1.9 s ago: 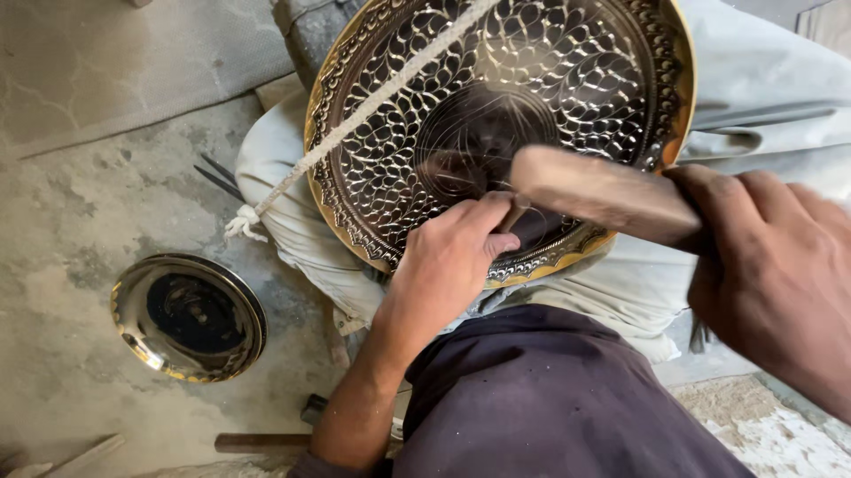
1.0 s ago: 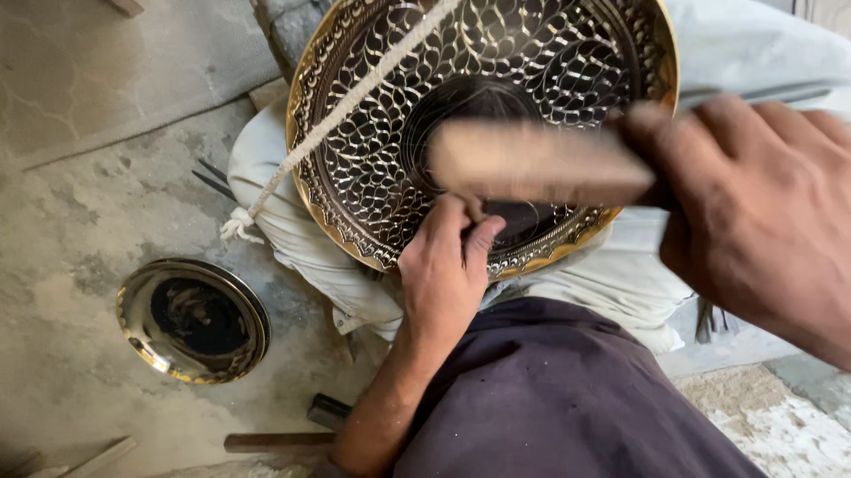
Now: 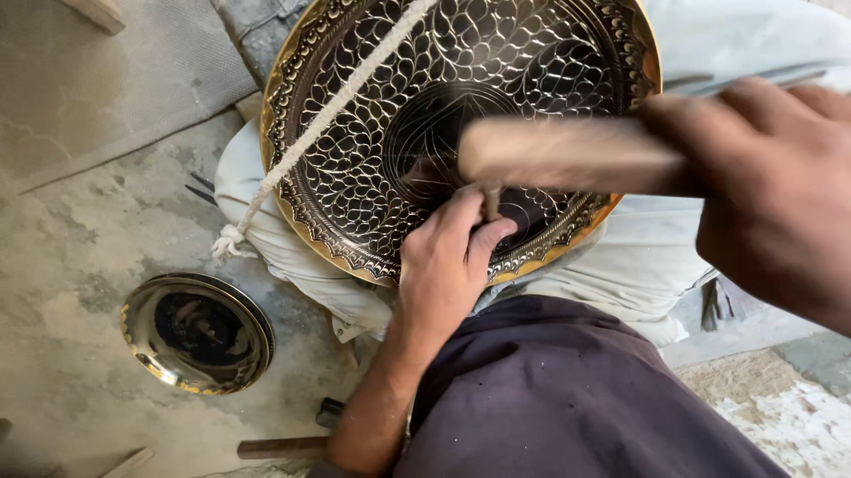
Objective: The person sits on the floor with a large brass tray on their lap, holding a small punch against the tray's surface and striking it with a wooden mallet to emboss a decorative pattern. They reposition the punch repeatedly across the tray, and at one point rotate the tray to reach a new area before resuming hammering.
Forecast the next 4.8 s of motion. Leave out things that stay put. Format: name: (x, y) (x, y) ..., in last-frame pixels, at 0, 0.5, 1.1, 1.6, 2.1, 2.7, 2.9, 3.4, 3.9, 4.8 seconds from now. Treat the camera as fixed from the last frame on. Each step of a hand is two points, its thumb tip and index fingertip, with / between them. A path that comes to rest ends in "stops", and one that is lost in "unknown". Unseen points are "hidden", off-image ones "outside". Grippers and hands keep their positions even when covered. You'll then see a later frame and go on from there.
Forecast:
wooden mallet: (592, 157) (647, 263) (661, 166) (486, 161) (556, 136) (682, 220) (713, 203) (649, 136) (616, 120) (693, 254)
small metal punch: (492, 203) (559, 228) (481, 197) (447, 215) (489, 193) (504, 155) (451, 150) (474, 179) (508, 173) (599, 233)
left hand: (511, 219)/(489, 193) (524, 235)/(552, 228) (505, 216)/(482, 185) (478, 216)/(452, 220) (510, 213)/(490, 188) (502, 181)/(505, 134) (482, 154)/(458, 140) (505, 190)/(483, 176) (530, 192)/(513, 176) (555, 226)/(610, 223)
right hand: (704, 171)/(657, 98) (685, 310)/(688, 254) (716, 208)/(718, 125) (608, 181)/(572, 84) (681, 165)/(671, 95) (643, 271)/(679, 260) (658, 253)/(698, 254) (731, 176)/(755, 99) (750, 139)/(718, 89) (665, 281)/(707, 237)

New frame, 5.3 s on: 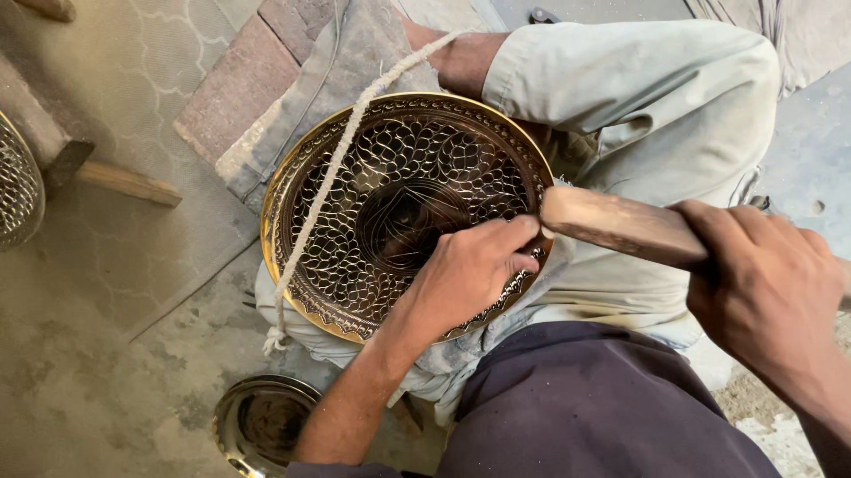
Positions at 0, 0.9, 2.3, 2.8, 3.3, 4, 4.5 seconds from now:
wooden mallet: (632, 228) (640, 216) (594, 162) (739, 232) (758, 260) (733, 183) (652, 148)
small metal punch: (536, 239) (533, 234) (495, 223) (566, 245) (573, 241) (550, 228) (510, 228)
left hand: (521, 252)/(532, 227) (512, 245)/(536, 224) (519, 236)/(500, 216) (530, 256)/(566, 238) (550, 253)/(580, 229) (526, 242)/(550, 213) (520, 246)/(509, 210)
right hand: (709, 270)/(692, 214) (688, 267)/(689, 210) (694, 153)/(644, 101) (738, 279)/(718, 225) (714, 293)/(759, 249) (690, 235)/(707, 184) (718, 203)/(669, 148)

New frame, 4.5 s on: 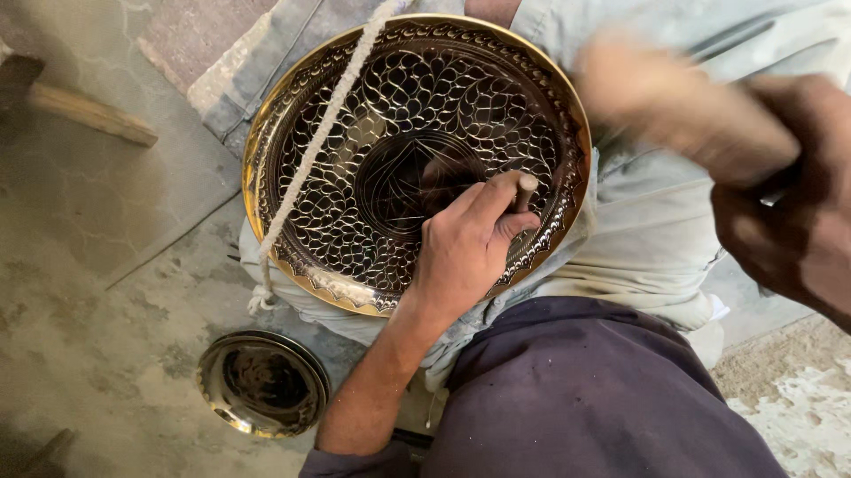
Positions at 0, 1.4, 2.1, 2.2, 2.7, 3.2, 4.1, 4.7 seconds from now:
wooden mallet: (691, 113) (578, 139) (728, 197) (734, 203) (689, 184) (596, 157) (586, 142) (672, 209)
small metal punch: (524, 194) (492, 202) (576, 198) (583, 202) (574, 201) (496, 204) (495, 200) (573, 199)
left hand: (533, 215)/(525, 174) (516, 208)/(496, 194) (549, 211)/(582, 186) (555, 219)/(588, 190) (538, 201)/(576, 188) (520, 208)/(496, 197) (517, 202)/(493, 193) (554, 209)/(575, 177)
right hand: (755, 180)/(712, 114) (701, 122)/(638, 66) (750, 244)/(745, 201) (728, 243)/(747, 196) (712, 211)/(734, 170) (725, 161)/(670, 106) (721, 134)/(658, 77) (732, 231)/(737, 196)

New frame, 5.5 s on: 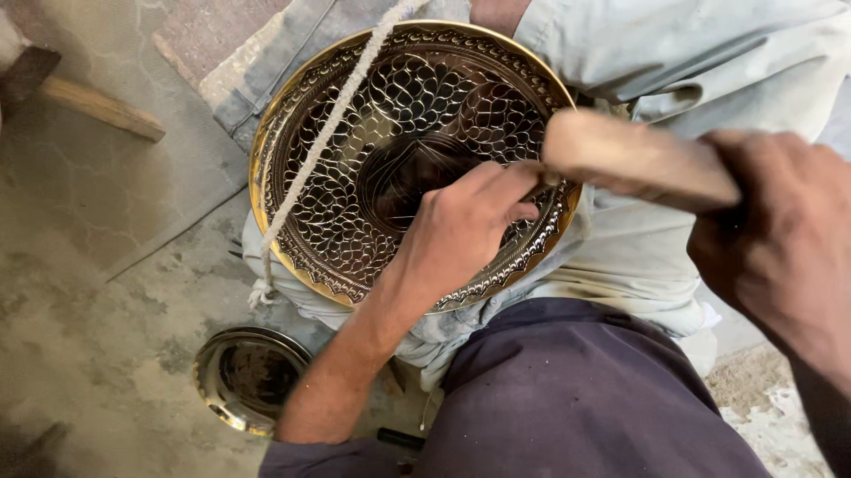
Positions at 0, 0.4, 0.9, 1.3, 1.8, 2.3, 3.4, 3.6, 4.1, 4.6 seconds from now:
wooden mallet: (648, 162) (587, 142) (550, 190) (522, 154) (479, 136) (662, 114) (575, 145) (528, 163) (523, 198) (479, 159)
small metal punch: (540, 185) (498, 192) (473, 205) (454, 214) (486, 199) (523, 181) (489, 199) (470, 215) hidden hidden
left hand: (537, 203)/(543, 171) (520, 200)/(497, 179) (461, 217)/(427, 198) (481, 208)/(456, 204) (488, 204)/(471, 203) (531, 201)/(526, 164) (504, 201)/(488, 180) (492, 212)/(475, 207) (465, 214)/(457, 206) (484, 199)/(464, 215)
right hand: (728, 211)/(717, 153) (692, 146)/(652, 77) (704, 170)/(637, 115) (687, 151)/(607, 86) (625, 127)/(556, 58) (745, 163)/(725, 86) (697, 137)/(641, 92) (689, 155)/(609, 107) (702, 170)/(605, 93) (657, 122)/(573, 54)

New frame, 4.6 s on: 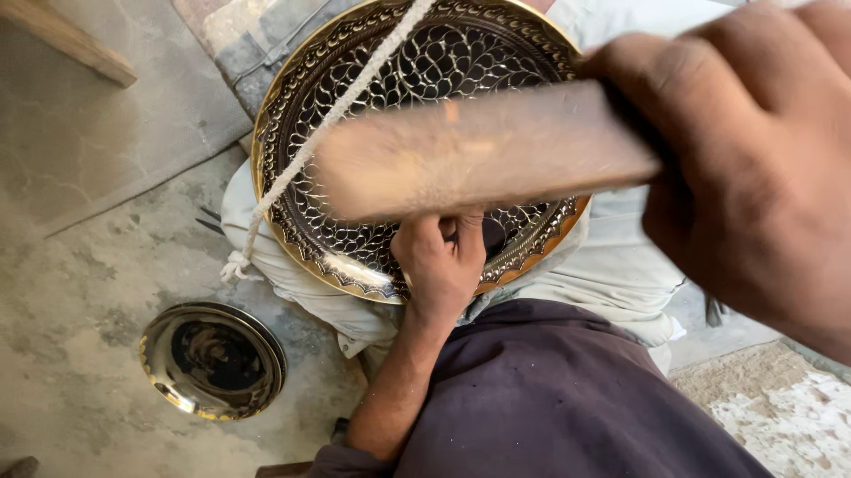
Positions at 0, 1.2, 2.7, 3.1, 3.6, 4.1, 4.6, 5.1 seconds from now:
wooden mallet: (499, 150) (691, 226) (570, 139) (567, 157) (546, 183) (444, 213) (536, 140) (741, 108)
small metal punch: hidden (574, 187) (479, 190) hidden hidden hidden hidden (504, 166)
left hand: (483, 195)/(461, 209) (533, 178)/(577, 172) (500, 196)/(477, 184) (494, 201)/(475, 181) (459, 223)/(435, 208) (474, 219)/(464, 222) (494, 191)/(467, 178) (516, 190)/(508, 148)
right hand: (678, 137)/(618, 55) (686, 254)/(712, 230) (713, 137)/(651, 89) (716, 161)/(653, 108) (688, 143)/(626, 73) (527, 187)/(444, 135) (690, 123)/(619, 71) (745, 175)/(729, 124)

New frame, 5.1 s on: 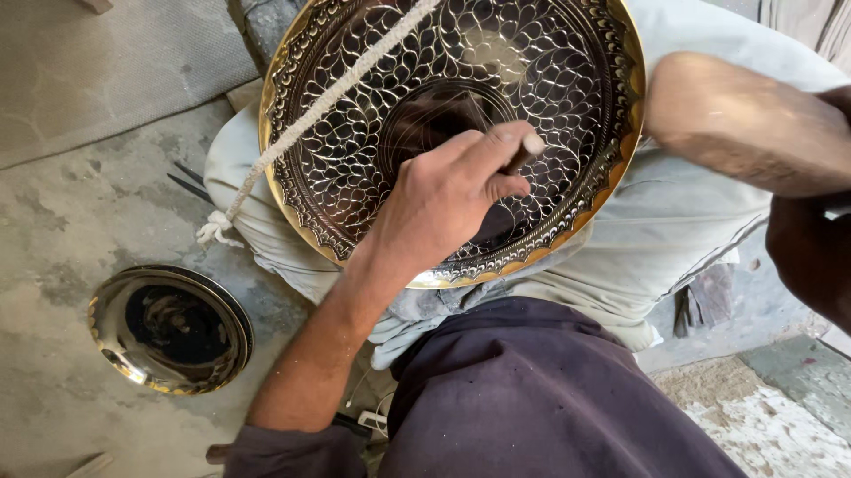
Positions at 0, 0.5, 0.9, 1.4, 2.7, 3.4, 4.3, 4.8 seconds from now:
wooden mallet: (755, 126) (716, 135) (612, 105) (540, 186) (567, 135) (684, 62) (641, 106) (795, 59)
small metal punch: (524, 153) (567, 158) (483, 172) hidden hidden (506, 155) (501, 153) (497, 152)
left hand: (531, 179)/(532, 133) (529, 172)/(557, 152) (506, 181)/(484, 164) (476, 216)/(479, 190) (483, 179)/(466, 151) (501, 168)/(502, 149) (503, 155)/(485, 122) (526, 167)/(506, 144)
right hand: (747, 194)/(742, 141) (715, 197)/(712, 140) (738, 151)/(677, 87) (660, 178)/(604, 104) (731, 138)/(661, 64) (742, 124)/(699, 65) (810, 109)/(786, 9) (784, 124)/(752, 59)

